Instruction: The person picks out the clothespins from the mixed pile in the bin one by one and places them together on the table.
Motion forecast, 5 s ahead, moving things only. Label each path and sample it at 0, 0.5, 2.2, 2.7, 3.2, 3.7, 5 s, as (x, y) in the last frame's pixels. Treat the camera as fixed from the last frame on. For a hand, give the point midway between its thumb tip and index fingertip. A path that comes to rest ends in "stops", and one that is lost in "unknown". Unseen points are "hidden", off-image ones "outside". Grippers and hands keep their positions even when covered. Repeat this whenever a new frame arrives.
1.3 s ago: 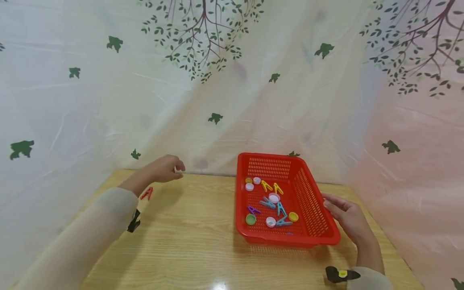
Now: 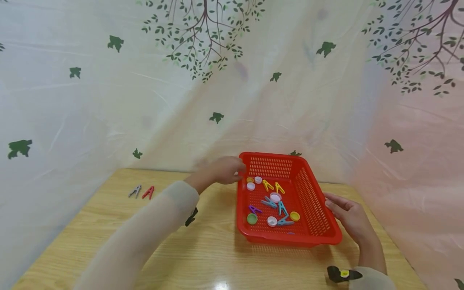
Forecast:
light blue clothespin: (269, 202) (269, 202) (271, 207) (275, 206) (275, 197) (266, 187) (203, 176)
left hand: (244, 177) (260, 186) (271, 209) (273, 210) (273, 198) (263, 188) (204, 178)

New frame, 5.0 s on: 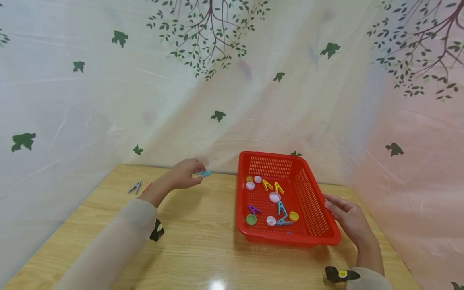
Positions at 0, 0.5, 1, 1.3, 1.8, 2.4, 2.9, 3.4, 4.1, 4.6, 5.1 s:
light blue clothespin: (204, 173) (176, 176) (166, 186) (166, 188) (165, 190) (162, 189) stops
left hand: (204, 175) (178, 178) (168, 188) (167, 192) (168, 192) (166, 191) (181, 180) (213, 173) (251, 181) (264, 194) (264, 206)

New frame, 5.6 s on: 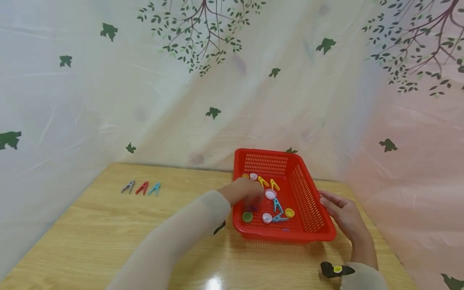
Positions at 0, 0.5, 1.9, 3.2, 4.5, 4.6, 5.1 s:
purple clothespin: (252, 208) (263, 207) (266, 208) (252, 185) (203, 175) (199, 176) (184, 177)
left hand: (254, 207) (262, 211) (269, 214) (254, 192) (207, 178) (202, 178) (188, 179)

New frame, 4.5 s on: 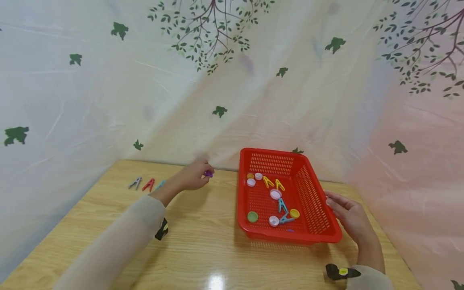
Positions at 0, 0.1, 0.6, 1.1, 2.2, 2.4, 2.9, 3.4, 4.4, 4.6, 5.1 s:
purple clothespin: (208, 173) (204, 174) (189, 174) (179, 174) (178, 186) (178, 187) (175, 184) stops
left hand: (212, 176) (207, 176) (193, 177) (183, 177) (178, 190) (178, 190) (176, 190) (176, 190) (183, 177) (192, 174) (218, 172)

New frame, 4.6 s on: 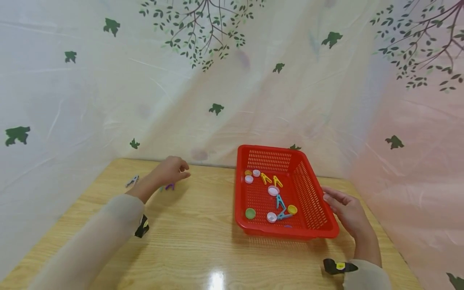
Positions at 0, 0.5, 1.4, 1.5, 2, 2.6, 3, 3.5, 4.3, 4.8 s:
light blue clothespin: (283, 215) (283, 215) (283, 215) (283, 215) (283, 215) (283, 215) (282, 216) (278, 212) (276, 214) (277, 208)
left hand: (190, 172) (216, 170) (260, 181) (264, 185) (281, 202) (287, 215) (286, 222) (279, 215) (275, 214) (274, 209)

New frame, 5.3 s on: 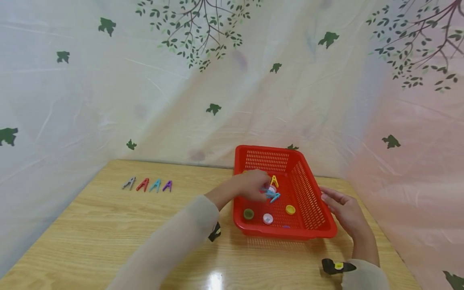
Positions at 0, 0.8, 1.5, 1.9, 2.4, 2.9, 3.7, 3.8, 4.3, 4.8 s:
light blue clothespin: (270, 193) (224, 173) (190, 171) (172, 177) (151, 182) (140, 184) (121, 189) (120, 191) (119, 196) (120, 196)
left hand: (267, 195) (223, 175) (189, 174) (171, 181) (150, 183) (140, 187) (120, 193) (119, 195) (120, 200) (120, 200)

